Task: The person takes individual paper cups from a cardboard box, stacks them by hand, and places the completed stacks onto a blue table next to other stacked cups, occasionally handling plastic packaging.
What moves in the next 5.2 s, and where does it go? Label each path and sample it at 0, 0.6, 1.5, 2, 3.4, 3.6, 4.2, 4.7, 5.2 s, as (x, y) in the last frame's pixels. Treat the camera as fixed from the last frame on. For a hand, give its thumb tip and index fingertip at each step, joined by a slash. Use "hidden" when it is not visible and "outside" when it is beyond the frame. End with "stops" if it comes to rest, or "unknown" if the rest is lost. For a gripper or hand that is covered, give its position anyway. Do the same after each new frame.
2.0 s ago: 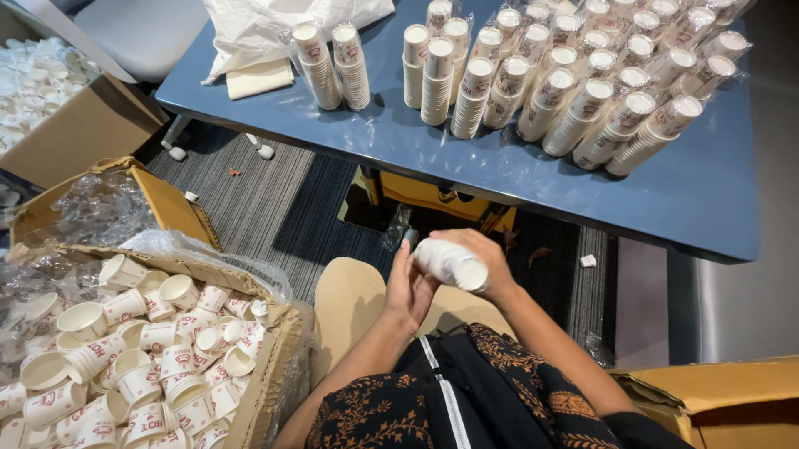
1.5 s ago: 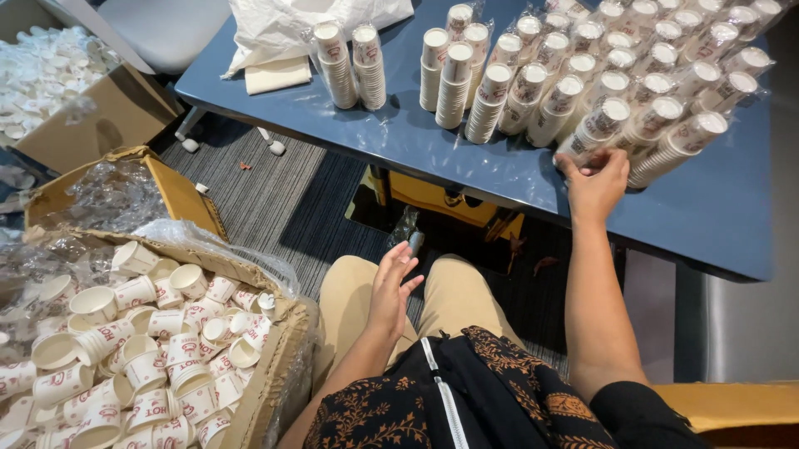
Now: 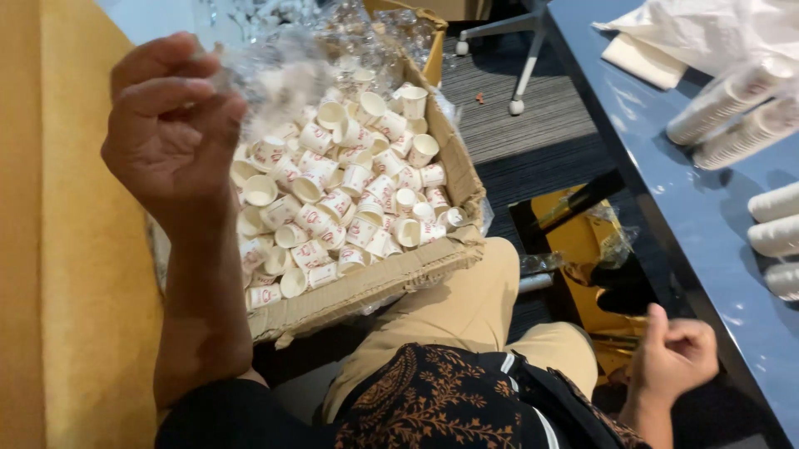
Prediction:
tall stack of paper cups: (784, 279) (784, 279) (784, 279) (784, 279) (783, 232) (766, 228) (672, 309) (665, 368) (632, 351)
clear plastic sleeve: (275, 81) (602, 346) (520, 279) (629, 322) outside (771, 208) (633, 313) (642, 361) (611, 344)
left hand: (244, 109)/(214, 92) (633, 289)/(650, 264) (570, 285)/(572, 287) (650, 267)/(652, 267) (753, 203)/(744, 209) (730, 208)/(727, 212) (680, 238)/(673, 243) (649, 304)/(650, 295) (627, 306)/(622, 285)
right hand: (654, 315)/(662, 334) (629, 297)/(635, 286) (579, 311)/(572, 300) (675, 285)/(674, 276) (766, 234)/(754, 226) (778, 238)/(764, 226) (742, 274)/(721, 264) (674, 285)/(669, 277) (678, 352)/(646, 303)

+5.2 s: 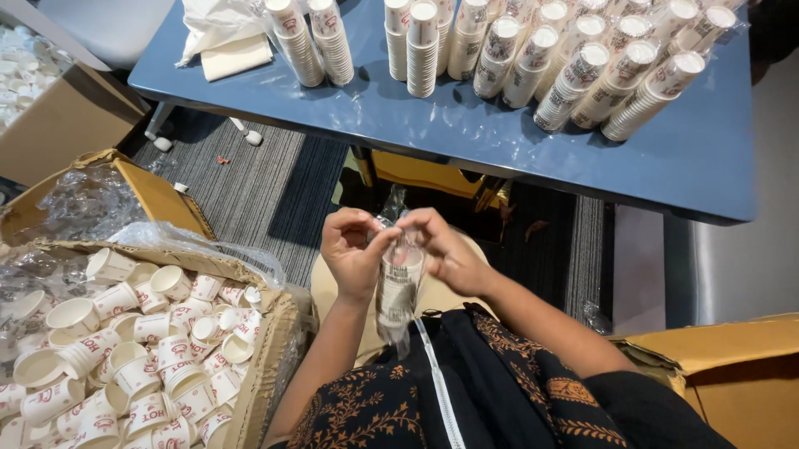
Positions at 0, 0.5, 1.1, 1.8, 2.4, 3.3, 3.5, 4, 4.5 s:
tall stack of paper cups: (399, 287) (395, 316) (369, 324) (403, 245) (648, 102) (657, 110) hidden hidden hidden
clear plastic sleeve: (399, 287) (395, 317) (369, 324) (403, 246) (647, 103) (657, 110) hidden hidden hidden
left hand: (402, 240)/(383, 230) (386, 280)/(382, 272) (368, 298)/(356, 278) (371, 243)/(385, 240) (406, 93)/(375, 72) (133, 437)/(92, 432) outside outside (46, 389)/(48, 386)
right hand: (428, 254)/(397, 233) (382, 251)/(388, 263) (373, 291)/(371, 282) (401, 265)/(415, 219) (603, 110)/(662, 87) (389, 210)/(381, 192) (276, 233)/(265, 211) (200, 372)/(186, 364) (216, 375)/(206, 367)

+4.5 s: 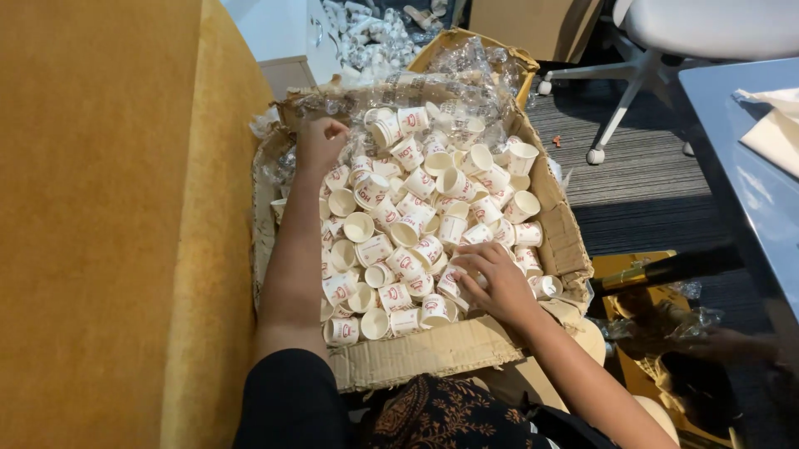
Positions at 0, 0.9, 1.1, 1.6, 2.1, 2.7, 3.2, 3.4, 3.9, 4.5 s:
clear printed plastic sleeve: (356, 135) (320, 118) (381, 135) (318, 124) (310, 133) stops
short stack of nested paper cups: hidden hidden hidden hidden hidden (338, 250) (351, 261) (330, 249) (352, 251) (377, 252)
white paper cup with red print: hidden hidden hidden (448, 180) (436, 204) (431, 185) (350, 260) hidden hidden hidden
left hand: (351, 138)/(349, 136) (297, 119)/(298, 112) (357, 156)/(361, 145) (289, 150)/(253, 127) (371, 257)/(344, 207) (362, 255)/(329, 215) (383, 265)/(359, 236) (360, 243)/(328, 228) (375, 249)/(347, 225) (401, 253)/(377, 227)
right hand: (458, 278)/(457, 264) (458, 224)/(460, 180) (399, 218)/(427, 123) (453, 220)/(456, 178) (420, 235)/(434, 216) (428, 206)/(432, 206) (370, 265)/(373, 241) (362, 236)/(364, 215) (433, 228)/(448, 221) (466, 213)/(474, 211)

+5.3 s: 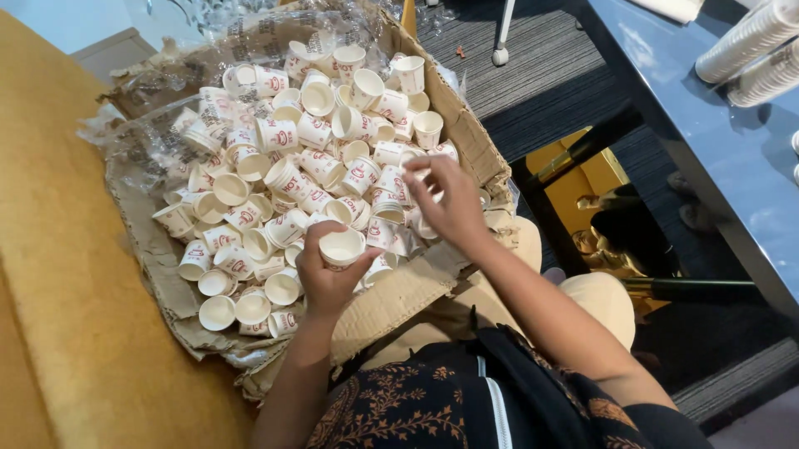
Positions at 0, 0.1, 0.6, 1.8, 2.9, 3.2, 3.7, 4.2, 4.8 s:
short stack of nested paper cups: (341, 248) (335, 249) (324, 241) (342, 247) (367, 251) (357, 244) (350, 247) (344, 244) (346, 241)
white paper cup with red print: hidden hidden (381, 186) (346, 238) hidden hidden hidden hidden hidden
left hand: (378, 253)/(344, 230) (368, 244)/(339, 229) (353, 234)/(322, 216) (369, 242)/(343, 215) (393, 253)/(362, 212) (386, 247)/(354, 219) (379, 249)/(349, 223) (371, 245)/(342, 220) (373, 245)/(337, 208)
right hand: (403, 184)/(404, 171) (408, 167)/(416, 157) (375, 209)/(392, 199) (351, 250)/(358, 237) (375, 236)/(372, 226) (417, 168)/(424, 153) (402, 191)/(407, 164) (427, 207)/(419, 171) (400, 211)/(396, 204)

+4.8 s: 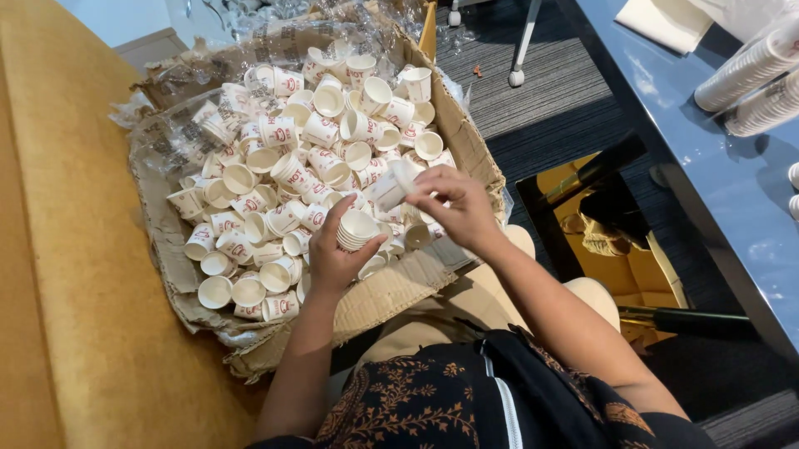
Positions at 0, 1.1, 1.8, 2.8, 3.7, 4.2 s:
white paper cup with red print: hidden (455, 149) (375, 231) hidden hidden hidden
white paper cup with red print: hidden hidden hidden (378, 215) (350, 213) hidden
right hand: (412, 204)/(409, 197) (446, 165)/(462, 170) (371, 244)/(374, 232) (387, 231)/(380, 201) (389, 220)/(382, 187) (370, 221)/(341, 203)

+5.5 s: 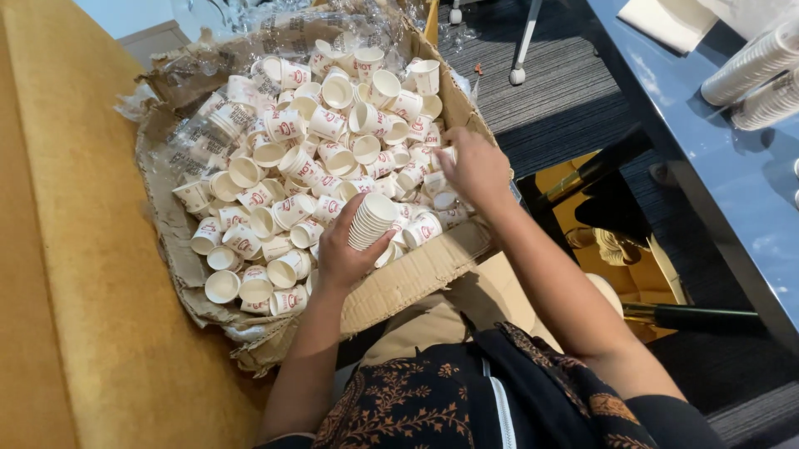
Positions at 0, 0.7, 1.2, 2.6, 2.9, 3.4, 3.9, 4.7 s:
white paper cup with red print: hidden hidden hidden (417, 144) (447, 152) (427, 154) (396, 214) (359, 202)
left hand: (393, 235)/(364, 195) (388, 237)/(359, 196) (387, 234)/(358, 193) (387, 243)/(358, 204) (386, 234)/(358, 197) (386, 238)/(358, 200) (398, 255)/(375, 206) (379, 234)/(354, 201)
right hand: (435, 152)/(450, 143) (386, 188)/(381, 160) (406, 174)/(419, 171) (423, 142)/(416, 125) (452, 141)/(447, 132) (436, 143)/(425, 134) (398, 209)/(378, 199) (423, 152)/(424, 147)

